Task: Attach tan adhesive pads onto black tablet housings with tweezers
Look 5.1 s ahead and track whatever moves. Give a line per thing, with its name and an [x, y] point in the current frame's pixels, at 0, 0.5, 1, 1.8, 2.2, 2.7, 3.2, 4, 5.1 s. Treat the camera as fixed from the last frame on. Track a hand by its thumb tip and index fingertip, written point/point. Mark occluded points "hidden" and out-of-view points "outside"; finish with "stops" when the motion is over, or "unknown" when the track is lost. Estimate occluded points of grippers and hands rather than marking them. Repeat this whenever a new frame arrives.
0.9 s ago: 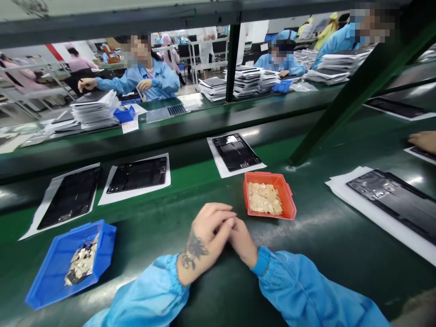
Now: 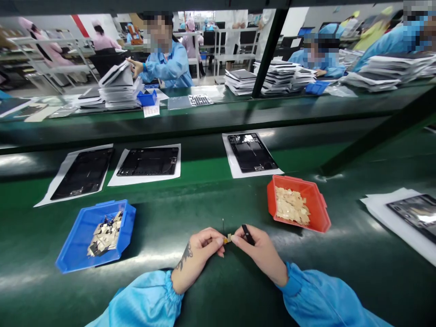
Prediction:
black tweezers: [248, 235] [242, 241] [242, 244] [244, 242] [263, 229] [312, 207] [240, 221] [239, 252] [236, 252]
small orange-black flex piece with wire: [225, 241] [226, 241] [226, 243] [225, 243] [221, 237] [221, 237] [220, 234] [212, 227] [212, 229]
tan adhesive backing piece: [230, 237] hidden hidden [232, 243] [248, 224] [295, 202] hidden hidden hidden
left hand: [223, 238]/[225, 244] [225, 240]/[228, 245] [226, 242]/[228, 249] [219, 241]/[219, 248] [217, 235]/[217, 217] [216, 234]/[216, 215] [214, 233]/[219, 218] [208, 225]/[214, 215] [209, 228]/[215, 221]
right hand: [232, 236]/[236, 243] [229, 240]/[235, 248] [231, 242]/[234, 251] [235, 239]/[246, 251] [254, 223]/[255, 231] [296, 204]/[300, 211] [244, 217]/[231, 217] [228, 248]/[217, 246] [228, 245]/[215, 245]

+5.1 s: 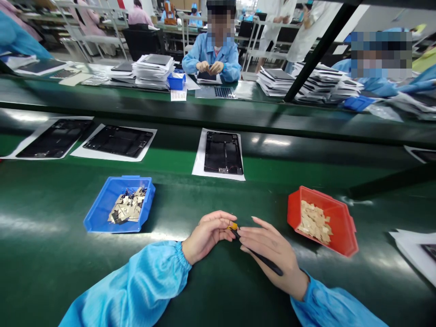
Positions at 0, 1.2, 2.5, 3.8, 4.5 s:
black tweezers: [260, 256] [254, 239] [242, 242] [263, 230] [226, 219]
black tablet housing on white sheet: [223, 153] [223, 153] [196, 148] hidden [234, 280]
small orange-black flex piece with wire: [234, 227] [226, 241] [222, 263] [243, 250] [206, 242]
left hand: [229, 225]/[235, 219] [220, 205]/[226, 202] [181, 135]/[176, 134] unknown
right hand: [249, 247]/[239, 244] [245, 242]/[243, 239] [241, 247]/[235, 241] [255, 230]/[254, 229] [215, 220]/[220, 222]

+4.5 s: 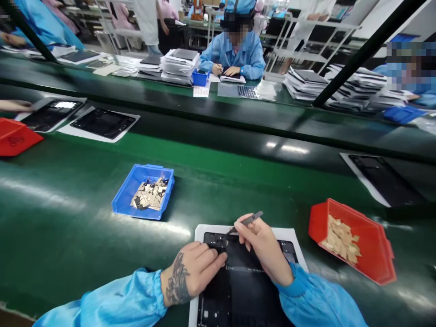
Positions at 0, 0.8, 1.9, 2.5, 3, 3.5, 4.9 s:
black tweezers: [245, 222] [242, 222] [243, 223] [243, 223] [242, 224] [242, 224] [250, 232]
left hand: [219, 261]/[227, 254] [216, 255]/[223, 249] [216, 255]/[222, 250] [215, 255]/[222, 250] [215, 254]/[222, 248] [218, 255]/[220, 240] [220, 256]/[219, 238]
right hand: [235, 221]/[237, 224] [233, 224]/[234, 226] [233, 225]/[234, 226] [233, 225]/[234, 226] [232, 225]/[234, 227] [232, 226]/[233, 227] [237, 233]/[238, 235]

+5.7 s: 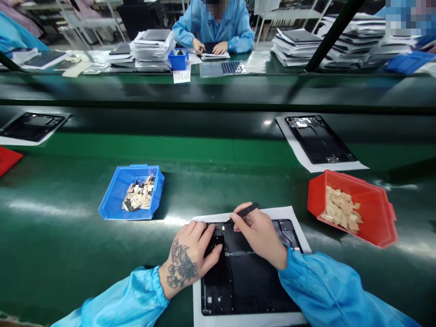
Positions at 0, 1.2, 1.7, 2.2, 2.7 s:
black tweezers: [244, 212] [249, 211] [238, 228] [241, 234] [248, 206]
left hand: [218, 244]/[215, 226] [223, 248]/[224, 224] [218, 248]/[223, 228] [217, 247]/[222, 230] [217, 246]/[219, 228]
right hand: [234, 214]/[235, 216] [236, 213]/[237, 212] [226, 227]/[226, 228] [227, 234]/[224, 234] [235, 206]/[236, 206]

